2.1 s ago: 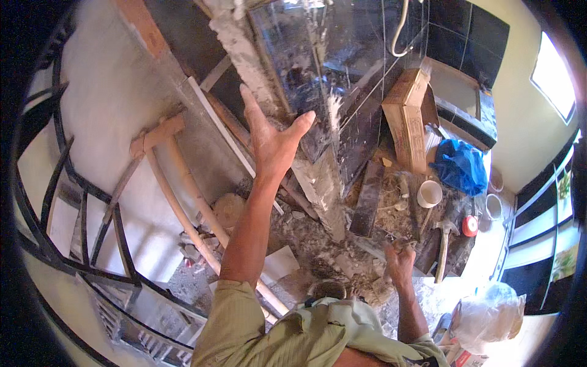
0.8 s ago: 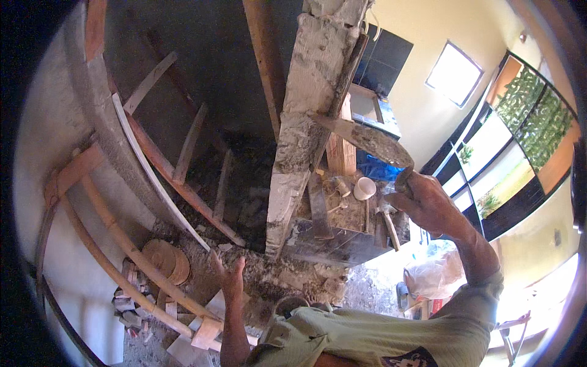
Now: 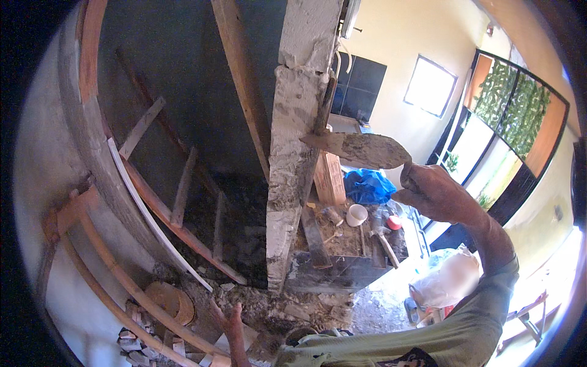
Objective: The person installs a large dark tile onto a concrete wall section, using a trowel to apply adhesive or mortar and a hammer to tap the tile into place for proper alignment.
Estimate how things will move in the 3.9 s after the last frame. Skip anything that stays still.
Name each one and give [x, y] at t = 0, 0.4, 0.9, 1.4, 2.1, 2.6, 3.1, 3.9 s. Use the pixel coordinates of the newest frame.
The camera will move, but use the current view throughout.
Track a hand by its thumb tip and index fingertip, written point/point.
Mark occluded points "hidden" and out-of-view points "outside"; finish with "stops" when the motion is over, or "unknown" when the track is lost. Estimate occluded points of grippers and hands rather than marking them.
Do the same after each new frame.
steel trowel with wooden handle: [376, 152] [383, 143] [402, 130] [397, 111] [354, 136] [350, 136] [348, 149] [327, 161]
left hand: [239, 305]/[210, 299] [236, 306]/[212, 302] [242, 303]/[216, 297] [240, 308]/[213, 303] [241, 307]/[215, 302] [240, 309]/[216, 305] [237, 311]/[213, 306] [223, 311]/[199, 303]
right hand: [398, 198]/[406, 182] [404, 193]/[412, 180] [415, 183]/[428, 175] [414, 167]/[427, 161] [370, 188]/[355, 194] [363, 182]/[346, 191] [358, 202]/[343, 207] [329, 208]/[317, 220]

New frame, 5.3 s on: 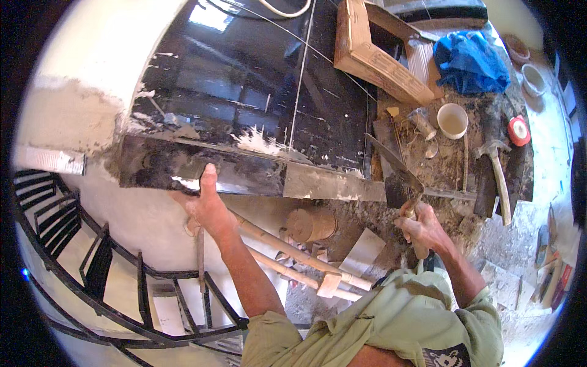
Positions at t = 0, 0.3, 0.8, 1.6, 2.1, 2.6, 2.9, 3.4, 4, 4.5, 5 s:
steel trowel with wooden handle: [405, 179] [386, 190] [406, 185] [384, 181] [343, 221] [283, 297] [275, 303] [267, 302] [263, 297] [265, 299] [267, 300]
left hand: [211, 168]/[176, 171] [203, 171]/[173, 171] [195, 172]/[181, 170] [201, 180]/[178, 191] [195, 180]/[176, 184] [184, 170]/[162, 173] [179, 170]/[180, 170] [176, 174]/[176, 177] [174, 176]/[171, 179] [177, 174]/[169, 181] [211, 187]/[190, 184]
right hand: [399, 223]/[403, 219] [387, 231]/[388, 229] [403, 219]/[406, 210] [388, 215]/[390, 205] [365, 231]/[358, 215] [300, 263]/[296, 259] [279, 273]/[281, 269] [269, 272]/[269, 269] [268, 267]/[268, 263] [270, 269]/[270, 264] [269, 272]/[269, 267]

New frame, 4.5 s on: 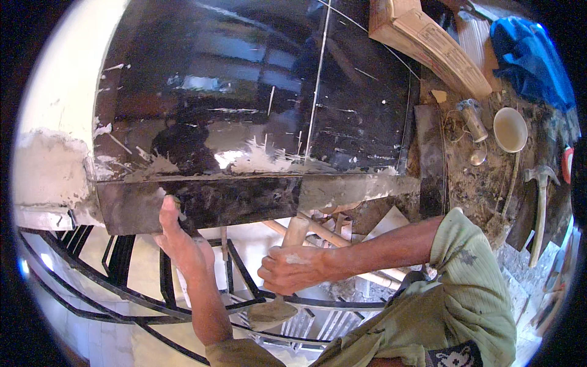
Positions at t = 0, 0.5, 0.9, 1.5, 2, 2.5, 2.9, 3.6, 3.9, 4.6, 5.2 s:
steel trowel with wooden handle: [274, 310] [276, 311] [310, 284] [436, 179] [403, 193] [394, 195] [396, 192] [412, 183] [425, 199] [436, 203] [487, 159]
left hand: [169, 198]/[168, 193] [213, 202]/[192, 192] [205, 204]/[198, 195] [201, 199]/[193, 192] [199, 199]/[196, 190] [191, 205]/[192, 190] [190, 204]/[192, 189] [201, 203]/[200, 196] [222, 196]/[193, 193] [234, 191]/[195, 187] [215, 192]/[207, 186]
right hand: [282, 278]/[283, 274] [281, 280]/[281, 276] [344, 269]/[343, 263] [383, 197]/[376, 190] [357, 198]/[345, 187] [351, 194]/[338, 183] [351, 191]/[336, 180] [358, 188]/[346, 175] [345, 207]/[350, 176] [317, 216]/[318, 185] [383, 196]/[392, 173]

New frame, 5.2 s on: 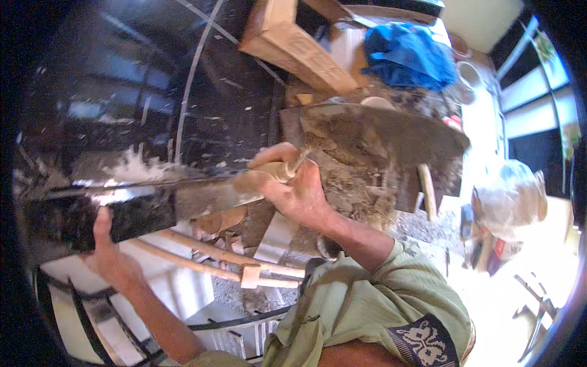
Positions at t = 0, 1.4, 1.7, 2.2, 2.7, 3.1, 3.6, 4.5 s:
steel trowel with wooden handle: [353, 139] [319, 145] stops
claw hammer with wooden handle: [426, 185] [426, 185] [423, 165] [437, 173] hidden hidden hidden hidden
left hand: [101, 207]/[93, 205] [103, 222]/[95, 206] [108, 196]/[77, 197] [116, 199]/[85, 197] [114, 186]/[76, 196] [117, 183]/[75, 207] [119, 183]/[70, 216] [116, 186]/[70, 212]
right hand: [255, 186]/[260, 164] [354, 161]/[355, 155] [421, 161]/[432, 149] [430, 151]/[431, 152] [314, 132]/[280, 86] unknown

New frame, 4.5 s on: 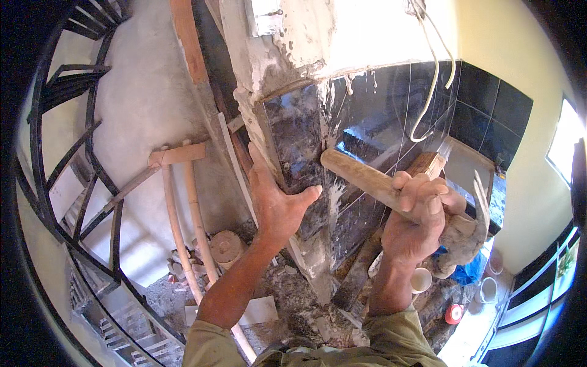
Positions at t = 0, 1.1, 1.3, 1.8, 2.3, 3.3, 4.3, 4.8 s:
claw hammer with wooden handle: [408, 197] [438, 162] [443, 165] [445, 157] [430, 203] [416, 223] [403, 235] [384, 237]
left hand: [313, 188]/[256, 145] [314, 189]/[256, 148] [314, 189]/[255, 149] [315, 187]/[258, 147] [306, 187]/[257, 142] [313, 187]/[279, 150] [308, 189]/[268, 145] [318, 188]/[288, 152]
right hand: [436, 201]/[436, 194] [450, 161]/[454, 150] [459, 162]/[460, 159] [455, 153]/[446, 152] [444, 211]/[445, 206] [439, 244]/[443, 228] [404, 249]/[408, 238] [397, 248]/[404, 239]

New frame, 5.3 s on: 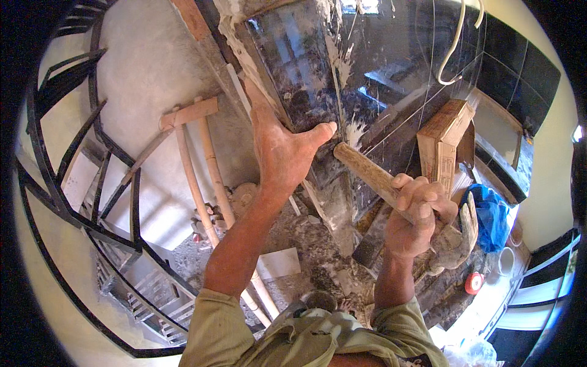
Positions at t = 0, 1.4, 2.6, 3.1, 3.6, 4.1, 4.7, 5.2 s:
claw hammer with wooden handle: [404, 197] [400, 220] [433, 224] [434, 177] [437, 168] [439, 180] [417, 181] [417, 174]
left hand: [332, 125]/[281, 84] [330, 117]/[257, 75] [331, 97]/[246, 61] [330, 108]/[250, 66] [331, 107]/[251, 64] [331, 107]/[250, 66] [329, 125]/[258, 84] [317, 120]/[256, 86]
right hand: [425, 210]/[431, 200] [424, 218]/[422, 204] [463, 227]/[456, 217] [468, 168]/[466, 146] [477, 158]/[461, 137] [478, 174]/[470, 151] [437, 174]/[433, 155] [427, 153]/[420, 129]

